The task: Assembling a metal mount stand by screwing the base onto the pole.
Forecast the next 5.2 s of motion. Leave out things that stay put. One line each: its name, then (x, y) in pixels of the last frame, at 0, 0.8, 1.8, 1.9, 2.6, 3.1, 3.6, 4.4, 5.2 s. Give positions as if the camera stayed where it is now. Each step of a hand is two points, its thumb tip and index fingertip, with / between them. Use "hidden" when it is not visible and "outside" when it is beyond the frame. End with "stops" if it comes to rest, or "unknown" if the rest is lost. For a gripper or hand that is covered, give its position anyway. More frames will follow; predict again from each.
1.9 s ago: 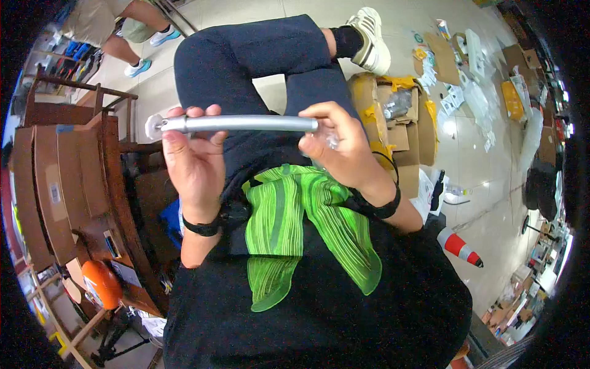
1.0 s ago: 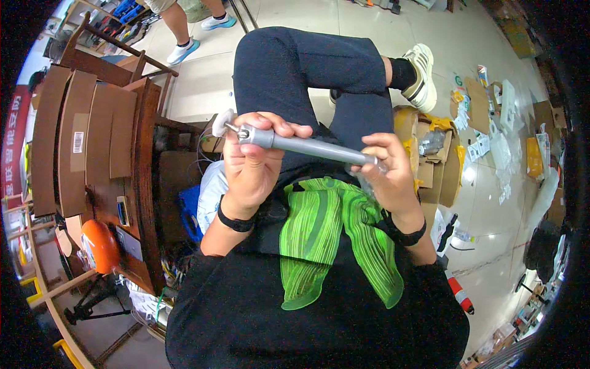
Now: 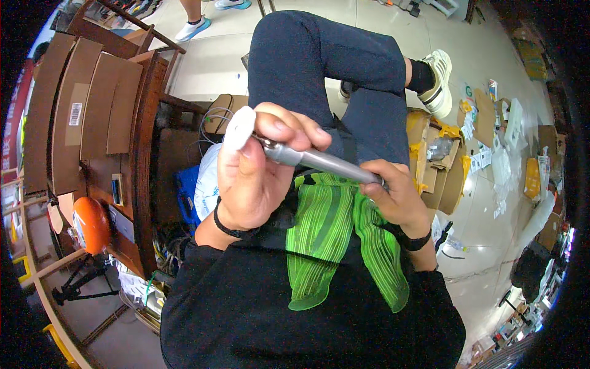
silver metal pole with white knob: (309, 159) (315, 154) (314, 132) (319, 133) (340, 130) (349, 125) (346, 127) stops
left hand: (233, 151)/(285, 130) (232, 129)/(264, 131) (231, 110)/(266, 68) (249, 106)/(282, 67) (296, 104)/(326, 84) (321, 124)/(319, 91) (328, 132)/(314, 95) (301, 119)/(316, 97) (321, 129)/(315, 111)
right hand: (361, 190)/(359, 173) (372, 175)/(360, 184) (371, 167)/(361, 175) (365, 177)/(355, 178) (370, 181)/(358, 184) (381, 176)/(361, 187) (379, 178)/(360, 189) (377, 172)/(363, 190) (373, 173)/(358, 188)

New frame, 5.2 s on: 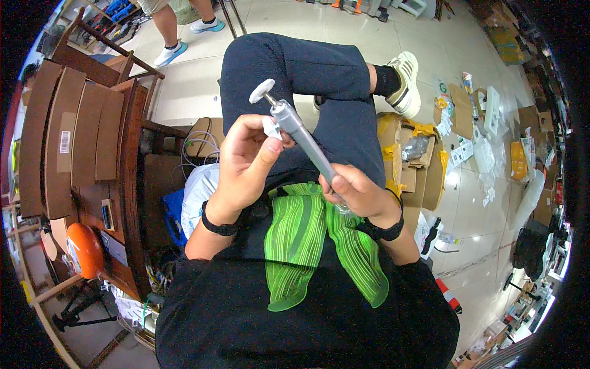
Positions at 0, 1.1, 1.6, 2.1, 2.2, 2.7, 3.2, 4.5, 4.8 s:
silver metal pole with white knob: (304, 140) (296, 177) (301, 158) (320, 157) (325, 155) (316, 162) (305, 160) (288, 156) (297, 146)
long clear plastic sleeve: (344, 209) hidden hidden (341, 184) (340, 185) (337, 193) (335, 193) (337, 199) (339, 197)
left hand: (282, 142)/(276, 127) (277, 191)/(240, 170) (280, 167)/(241, 150) (301, 186)/(282, 105) (288, 185)/(275, 103) (286, 191)/(314, 123) (220, 182)/(301, 133) (210, 144)/(282, 131) (291, 139)/(286, 114)
right hand: (338, 178)/(329, 194) (339, 183)/(342, 170) (344, 172)/(350, 161) (349, 172)/(341, 164) (347, 173)/(339, 166) (339, 174)/(331, 169) (337, 176)/(328, 173) (333, 178)/(327, 176) (335, 172)/(331, 171)

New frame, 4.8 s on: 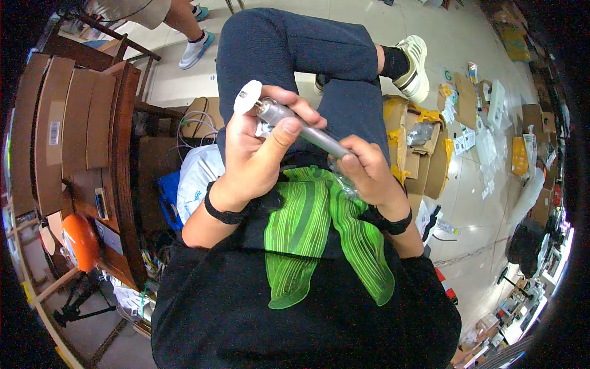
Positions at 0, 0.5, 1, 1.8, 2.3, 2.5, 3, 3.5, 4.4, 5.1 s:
silver metal pole with white knob: (301, 128) (298, 129) (285, 115) (273, 135) (298, 129) (277, 125) (206, 104) (225, 109) (260, 127) (273, 149)
round silver metal base: hidden hidden hidden (376, 131) (353, 81) (323, 82) (312, 103) (339, 108) (342, 163) (347, 146)
small clear zip bag with screws: hidden hidden hidden (373, 130) (350, 82) (322, 84) (306, 115) (334, 115) (340, 161) (338, 166)
long clear plastic sleeve: (345, 184) (350, 177) (361, 161) (396, 125) (389, 86) (362, 88) (345, 73) (365, 79) (330, 143) (361, 134)
left hand: (296, 121)/(290, 93) (285, 123)/(278, 103) (207, 99)/(220, 82) (283, 97)/(285, 75) (329, 89)/(324, 84) (301, 85)/(293, 86) (277, 126)/(288, 123) (304, 132)/(321, 127) (307, 171)/(314, 167) (303, 180)/(295, 168)
right hand: (342, 157)/(336, 156) (342, 150)/(340, 140) (348, 151)/(349, 130) (458, 97)/(447, 97) (478, 86)/(466, 80) (448, 92)/(440, 89) (365, 123)/(407, 80) (326, 162)/(319, 150) (370, 173)/(385, 160) (370, 148)/(375, 149)

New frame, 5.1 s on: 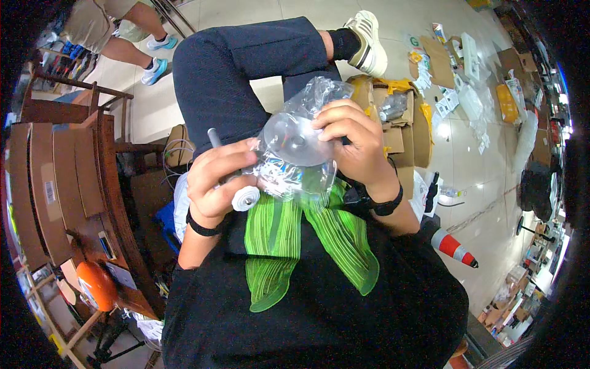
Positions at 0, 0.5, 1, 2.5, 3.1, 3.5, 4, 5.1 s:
silver metal pole with white knob: (226, 161) (224, 188) (233, 161) (204, 136) (192, 143) (201, 141) (205, 134) (200, 150)
round silver metal base: (298, 140) (290, 148) (291, 135) (190, 99) (180, 111) (197, 109) (201, 101) (198, 120)
small clear zip bag with screws: (293, 161) (293, 151) (288, 127) (188, 96) (180, 108) (198, 107) (203, 98) (202, 120)
long clear plastic sleeve: (309, 125) (314, 150) (309, 154) (459, 153) (459, 132) (459, 121) (465, 106) hidden
left hand: (262, 184)/(250, 174) (268, 204)/(238, 174) (255, 138)/(238, 149) (140, 135)/(145, 124) (153, 115)/(159, 108) (162, 112)/(166, 121) (168, 101)/(172, 117) (171, 126)/(168, 142)
right hand: (326, 135)/(327, 135) (315, 143)/(316, 139) (312, 138)/(309, 123) (453, 123)/(456, 124) (430, 192)/(432, 197) (464, 113)/(464, 115) (465, 97)/(466, 96) (403, 268)/(429, 221)

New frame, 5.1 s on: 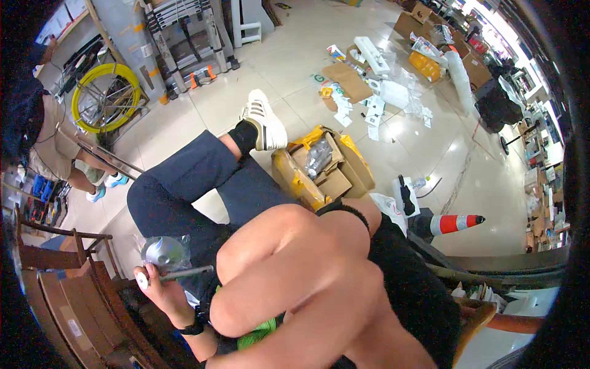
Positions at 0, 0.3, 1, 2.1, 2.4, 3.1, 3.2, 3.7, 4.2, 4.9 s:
silver metal pole with white knob: (175, 274) (176, 276) (145, 278) (148, 280) (179, 279) (180, 277) (181, 279) (168, 273) (171, 272) (187, 269)
round silver metal base: (164, 253) (164, 257) (162, 248) (169, 250) (173, 258) (176, 258) (176, 260) (185, 239) (200, 251) hidden
small clear zip bag with screws: (167, 252) (164, 255) (159, 247) (167, 247) (173, 257) (174, 257) (174, 259) (183, 239) (199, 252) (207, 257)
left hand: (147, 264)/(151, 275) (148, 265)/(150, 277) (152, 262)/(153, 271) (154, 259)/(153, 264) (154, 268)/(155, 281) (157, 269)/(156, 279) (157, 269)/(157, 278) (181, 255)/(169, 268) (185, 256)/(172, 266) (199, 255)/(197, 255)
right hand: (238, 318)/(209, 297) (261, 326)/(251, 326) (185, 301)/(173, 275) (182, 258)/(157, 235) (213, 311)/(180, 286) (229, 279)/(178, 265) (234, 274)/(178, 264) (185, 232)/(177, 210) (188, 235)/(191, 234) (202, 253)/(204, 246)

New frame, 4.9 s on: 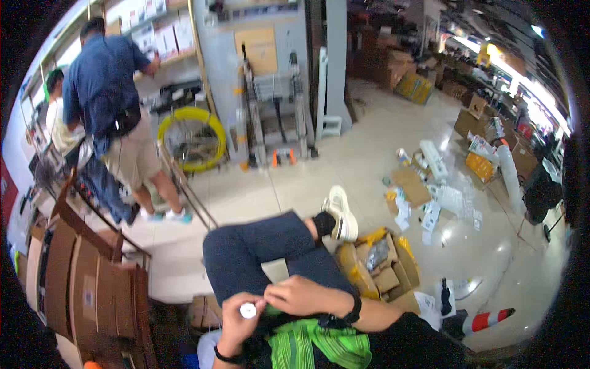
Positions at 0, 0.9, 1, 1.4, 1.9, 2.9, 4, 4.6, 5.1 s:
silver metal pole with white knob: (248, 311) (243, 301) (240, 302) (222, 302) (235, 305) (254, 310) (233, 312) (243, 304) (236, 306)
round silver metal base: hidden hidden hidden (263, 300) (267, 302) (273, 276) (231, 281) (266, 280) (283, 275)
small clear zip bag with screws: (271, 307) (267, 309) (266, 309) (263, 301) (266, 306) (294, 304) (381, 249) hidden hidden
left hand: (264, 303)/(261, 303) (257, 294)/(258, 294) (253, 293)/(254, 295) (230, 289)/(233, 295) (243, 289)/(247, 294) (270, 301)/(266, 298) (219, 290)/(222, 294) (257, 289)/(258, 294) (225, 290)/(229, 296)
right hand: (269, 302)/(271, 298) (275, 308)/(276, 303) (274, 304)/(276, 300) (281, 283)/(284, 283) (281, 292)/(279, 282) (290, 266)/(286, 264) (391, 227)/(388, 230) (313, 260)/(302, 253) (292, 268)/(283, 268)

